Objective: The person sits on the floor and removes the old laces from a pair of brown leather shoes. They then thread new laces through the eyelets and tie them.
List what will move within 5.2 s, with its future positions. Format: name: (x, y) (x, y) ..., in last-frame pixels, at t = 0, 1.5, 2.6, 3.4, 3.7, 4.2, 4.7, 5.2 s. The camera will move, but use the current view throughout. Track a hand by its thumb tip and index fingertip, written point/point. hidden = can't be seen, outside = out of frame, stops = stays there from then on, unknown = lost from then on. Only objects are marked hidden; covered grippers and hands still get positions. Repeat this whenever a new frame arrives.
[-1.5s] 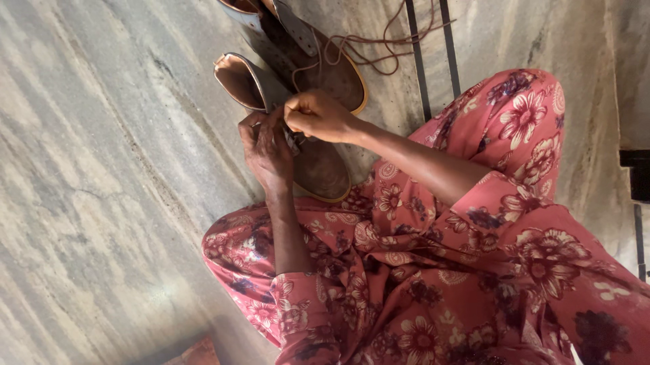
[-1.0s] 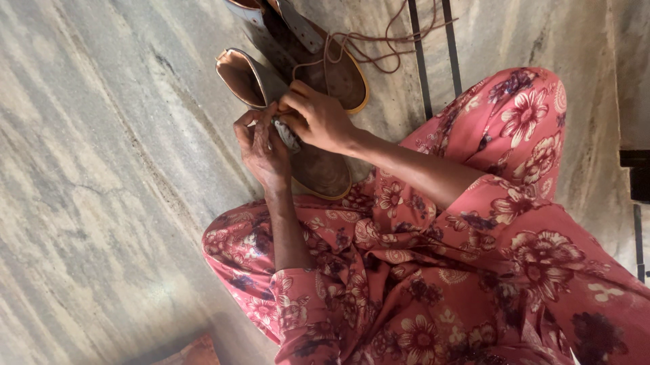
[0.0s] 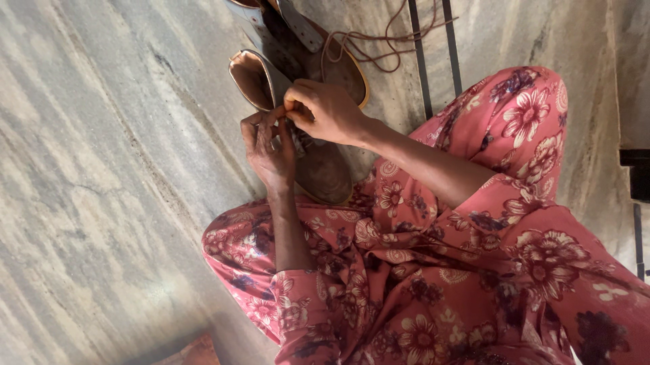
brown shoelace: (297, 124) (326, 74) (245, 136) (270, 122) (288, 134) (288, 131) (241, 144) (221, 149)
left hand: (281, 120)/(279, 107) (280, 119)/(277, 112) (199, 158)/(205, 155) (251, 127)/(226, 111) (289, 127)/(265, 99) (281, 130)/(276, 123) (191, 164)/(207, 162) (116, 206)/(150, 193)
right hand: (289, 116)/(294, 107) outside/(379, 5) (299, 121)/(268, 100) (300, 102)/(279, 86) (287, 123)/(283, 108) (292, 119)/(281, 112) (284, 125)/(276, 120) (281, 130)/(273, 120)

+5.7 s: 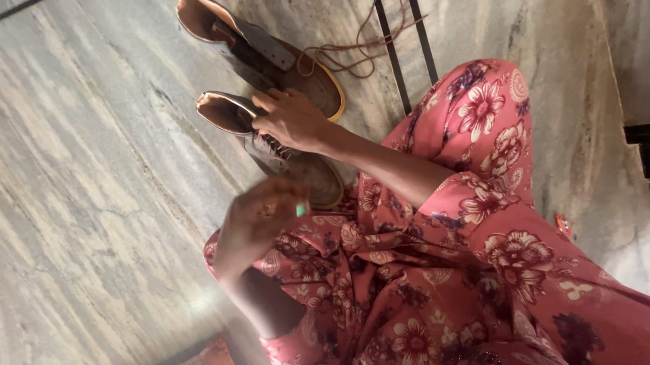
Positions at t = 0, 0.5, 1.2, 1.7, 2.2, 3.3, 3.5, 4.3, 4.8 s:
brown leather boot: (274, 150) (283, 161) (284, 150) (285, 153) (277, 160) (281, 160) (280, 165) (281, 164) (297, 150)
brown shoelace: (275, 147) (271, 155) (297, 145) (275, 147) (266, 173) (224, 177) (222, 190) (254, 166) (290, 90)
left hand: (287, 209)/(295, 202) (273, 146)/(257, 131) (268, 139)/(261, 133) (257, 149)/(259, 145) (228, 178)/(242, 172) (144, 246)/(156, 241) (143, 258)/(173, 255) (243, 162)/(205, 158) (287, 154)/(280, 143)
right hand: (265, 141)/(262, 132) (270, 166)/(278, 150) (282, 101)/(290, 109) (283, 134)/(261, 124) (294, 146)/(298, 157) (279, 148)/(269, 146) (278, 153)/(271, 151) (280, 157)/(284, 151) outside/(325, 41)

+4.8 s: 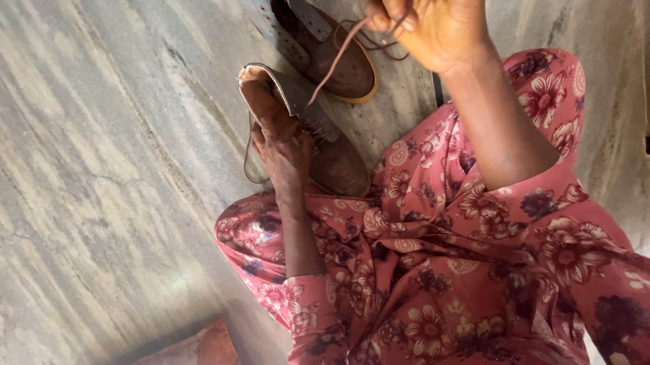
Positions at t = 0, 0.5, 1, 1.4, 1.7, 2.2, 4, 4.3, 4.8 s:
brown leather boot: (311, 134) (307, 143) (305, 147) (303, 136) (301, 145) (305, 140) (301, 133) (272, 107) (290, 124)
brown shoelace: (335, 63) (296, 128) (293, 136) (253, 151) (259, 164) (343, 70) (310, 122) (296, 112) (276, 115)
left hand: (300, 137)/(294, 125) (294, 133)/(289, 117) (293, 130)/(284, 113) (155, 192)/(162, 188) (206, 168)/(195, 147) (303, 134)/(288, 119) (313, 122)/(281, 101) (282, 112)/(271, 111) (267, 113)/(271, 106)
right hand: outside/(386, 15) (306, 126)/(289, 119) (309, 135)/(280, 109) (317, 107)/(296, 92) (299, 139)/(296, 133) outside/(426, 36) outside/(395, 21) (303, 113)/(293, 100) (301, 130)/(287, 102)

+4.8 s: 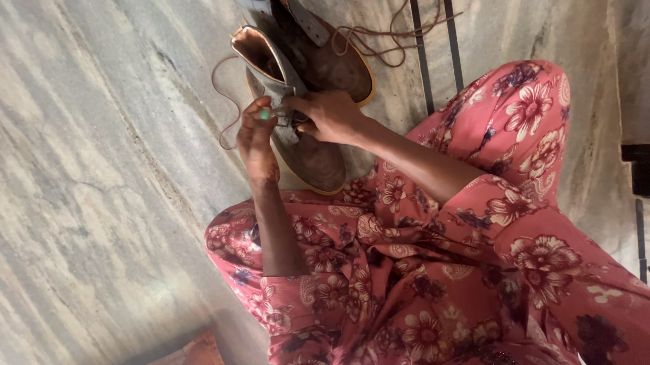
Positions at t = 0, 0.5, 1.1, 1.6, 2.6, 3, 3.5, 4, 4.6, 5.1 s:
brown leather boot: (289, 124) (293, 118) (297, 116) (291, 116) (293, 114) (292, 111) (295, 112) (287, 114) (288, 112) (287, 104)
brown shoelace: (276, 115) (241, 147) (292, 117) (318, 104) (353, 83) (381, 94) (301, 119) (281, 118) (281, 130) (303, 94)
left hand: (267, 113)/(271, 106) (94, 235)/(88, 226) (308, 131)/(288, 94) (310, 130)/(273, 105) (310, 127)/(285, 107) (310, 128)/(287, 109) (305, 133)/(295, 125) (282, 123)/(280, 109) (262, 125)/(240, 120) (298, 118)/(284, 112)
right hand: (300, 130)/(286, 101) (304, 129)/(286, 99) (301, 128)/(300, 126) (356, 88)/(338, 102) (462, 1)/(446, 48) (459, 90)/(447, 98) (318, 139)/(302, 113) (304, 134)/(290, 104) (301, 126)/(306, 126) (325, 93)/(316, 105)

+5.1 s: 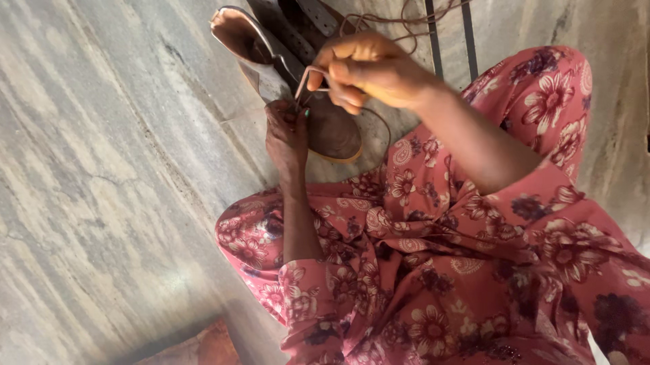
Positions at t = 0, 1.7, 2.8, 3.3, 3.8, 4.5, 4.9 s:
brown leather boot: (291, 93) (275, 112) (283, 113) (300, 160) (300, 160) (326, 85) (291, 61)
brown shoelace: (309, 79) (279, 129) (327, 101) (332, 105) (393, 48) (406, 49) (370, 66)
left hand: (303, 110)/(288, 103) (127, 192)/(114, 184) (295, 126)/(291, 126) (239, 62)/(244, 39) (220, 65)/(182, 12) (409, 138)/(374, 104) (367, 121)/(360, 94)
right hand: (332, 79)/(321, 92) outside/(397, 3) (362, 89)/(359, 70) (351, 88)/(338, 37) outside (421, 0)/(400, 1) (362, 98)/(386, 90)

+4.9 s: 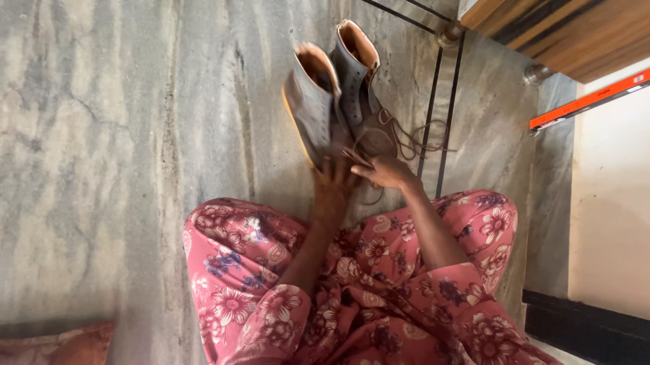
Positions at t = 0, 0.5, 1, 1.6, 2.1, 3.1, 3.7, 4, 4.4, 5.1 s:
brown leather boot: (321, 120) (304, 107) (292, 108) stops
brown leather boot: (362, 93) (351, 111) (344, 115) stops
brown shoelace: (368, 154) (360, 156) (349, 187) (292, 134) (287, 171) (334, 159) (318, 146) (311, 146) (325, 145) (314, 148)
brown shoelace: (411, 137) (418, 142) (381, 156) stops
left hand: (348, 192)/(353, 170) (326, 183)/(316, 160) (351, 190)/(348, 171) (180, 147)/(180, 143) (105, 190)/(109, 185) (325, 167)/(330, 163) (299, 158)/(306, 153) (297, 158)/(304, 152) (293, 155)/(298, 147) (301, 149)/(286, 130)
right hand: (353, 173)/(370, 177) (358, 133)/(367, 130) (348, 183)/(341, 179) (400, 127)/(396, 129) (554, 114)/(549, 112) (352, 161)/(348, 148) (349, 158)/(343, 149) (334, 163)/(322, 153) (404, 111)/(405, 108) (329, 160)/(324, 162)

